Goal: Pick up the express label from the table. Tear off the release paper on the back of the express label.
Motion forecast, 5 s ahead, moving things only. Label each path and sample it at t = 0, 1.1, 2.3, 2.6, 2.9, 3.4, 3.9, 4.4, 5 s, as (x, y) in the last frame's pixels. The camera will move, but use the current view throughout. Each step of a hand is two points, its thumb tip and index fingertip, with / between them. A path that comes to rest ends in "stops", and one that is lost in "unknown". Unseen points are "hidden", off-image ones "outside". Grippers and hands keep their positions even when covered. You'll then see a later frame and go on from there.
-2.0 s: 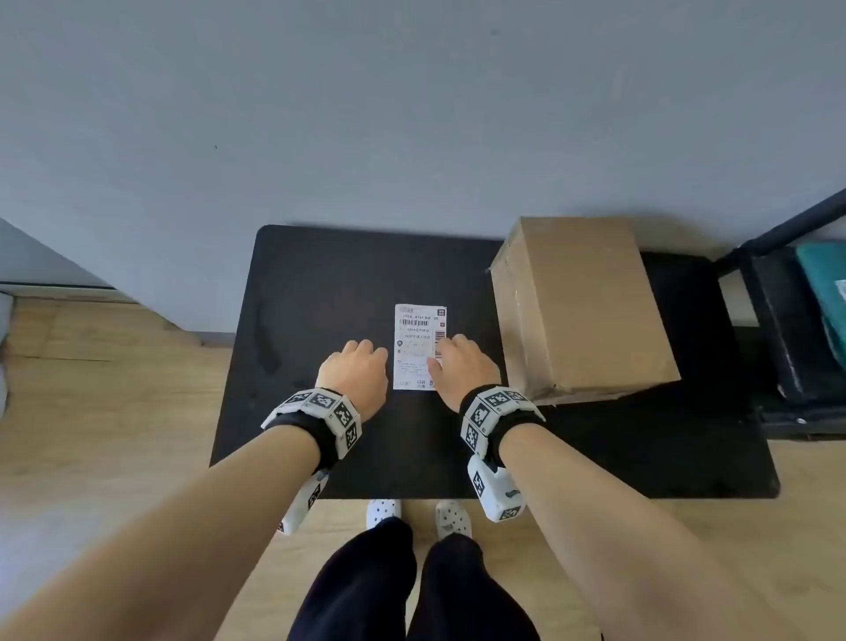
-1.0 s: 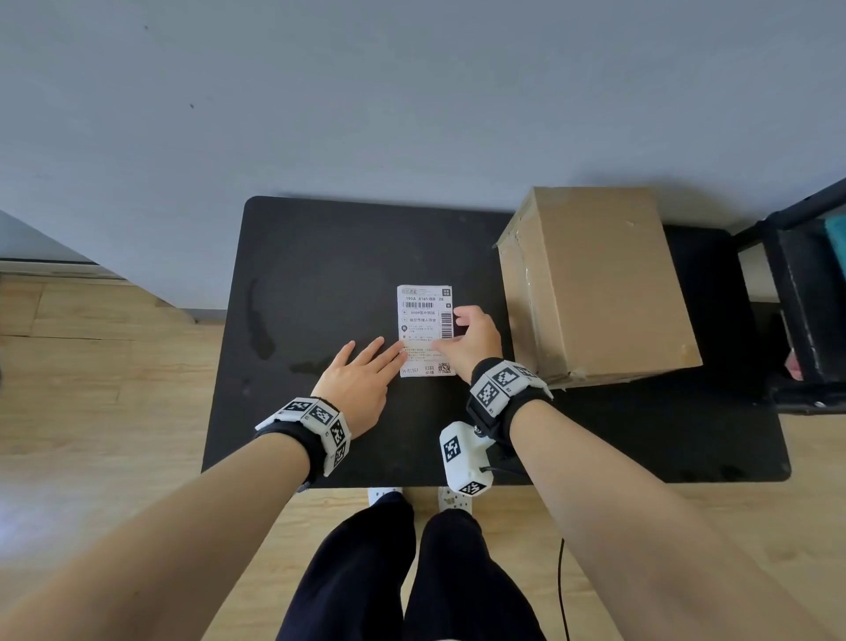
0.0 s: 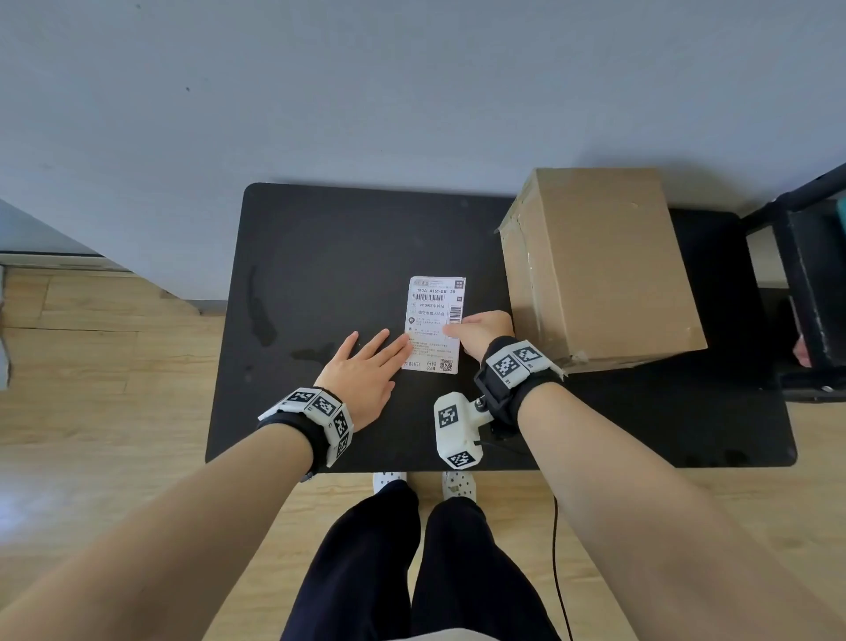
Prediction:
white printed express label: (434, 324) (451, 234) (430, 324) (431, 335) (431, 341) (423, 339) (433, 293) (466, 290) (454, 291)
white printed express label: hidden hidden hidden hidden hidden hidden (416, 333) (401, 335) (396, 342)
left hand: (395, 377)/(411, 338) (416, 286)/(408, 278) (414, 274)/(415, 280) (416, 279)/(423, 286) (428, 284)/(425, 289) (424, 271)/(425, 287) (401, 286)/(405, 295) (372, 322)/(383, 330) (356, 356)/(358, 352)
right hand: (446, 330)/(452, 328) (477, 240)/(475, 225) (411, 269)/(403, 265) (420, 273)/(408, 271) (418, 275)/(412, 273) (417, 270)/(422, 271) (456, 269)/(453, 269) (495, 270)/(490, 263) (485, 284)/(477, 281)

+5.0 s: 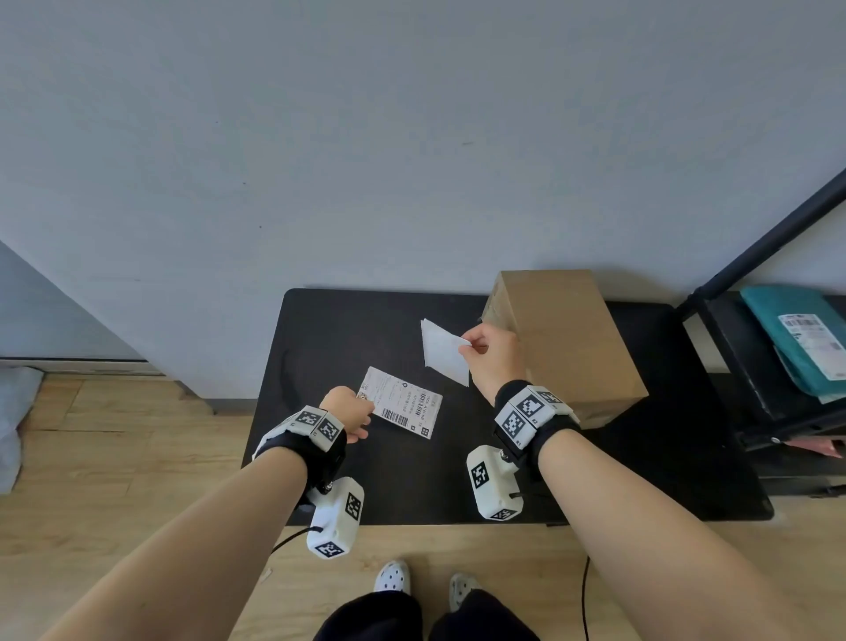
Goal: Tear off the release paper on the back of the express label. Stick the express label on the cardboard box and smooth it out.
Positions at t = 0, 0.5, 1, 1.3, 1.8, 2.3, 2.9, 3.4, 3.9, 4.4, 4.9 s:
white printed express label: (444, 352) (425, 342) (422, 339) (426, 348) (434, 340) (464, 338) (476, 326) (472, 319) (442, 320) (455, 266) (532, 263)
translucent white release paper: hidden hidden hidden hidden hidden (421, 358) (405, 373) (398, 384) (405, 382) stops
left hand: (368, 409)/(370, 409) (399, 321)/(412, 341) (403, 324)/(412, 336) (410, 328)/(418, 334) (417, 343)/(418, 348) (389, 380)/(394, 385) (365, 403)/(371, 404) (369, 389)/(368, 390) (424, 284)/(427, 311) (426, 286)/(435, 293) (506, 277)/(502, 274)
right hand: (467, 346)/(461, 345) (441, 343)/(437, 343) (446, 344)/(441, 345) (430, 358)/(425, 341) (457, 328)/(451, 328) (494, 322)/(490, 320) (514, 304)/(511, 303) (495, 301)/(491, 301) (454, 305)/(449, 305) (453, 310)/(456, 306) (560, 284)/(559, 285)

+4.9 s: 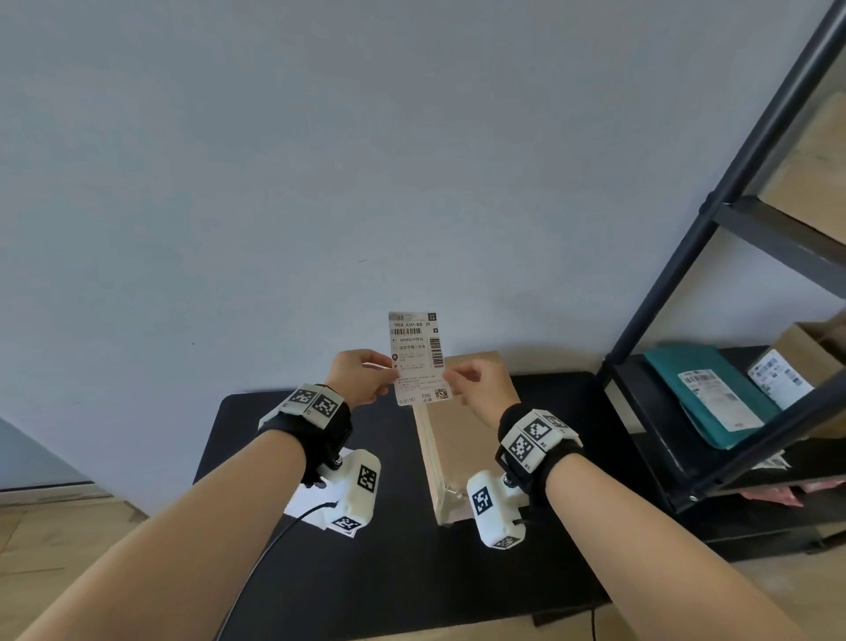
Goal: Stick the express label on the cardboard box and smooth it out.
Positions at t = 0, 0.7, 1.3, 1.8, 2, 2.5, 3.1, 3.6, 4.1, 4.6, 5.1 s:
white printed express label: (418, 357) (476, 405) (473, 409) (473, 412) (472, 412) (470, 414) (467, 427) (478, 410) stops
left hand: (396, 372)/(393, 369) (467, 419)/(456, 411) (462, 420)/(442, 412) (465, 426)/(449, 416) (466, 440)/(438, 409) (474, 456)/(428, 407) (472, 457)/(429, 406) (472, 468)/(429, 407) (471, 466)/(425, 408) (468, 462)/(449, 421) (463, 459)/(428, 405)
right hand: (445, 372)/(445, 373) (502, 417)/(511, 410) (499, 420)/(506, 413) (504, 414)/(508, 408) (495, 427)/(486, 400) (494, 403)/(488, 377) (455, 400)/(446, 379) (481, 461)/(461, 434) (517, 470)/(502, 436) (504, 451)/(497, 418) (492, 411)/(487, 383)

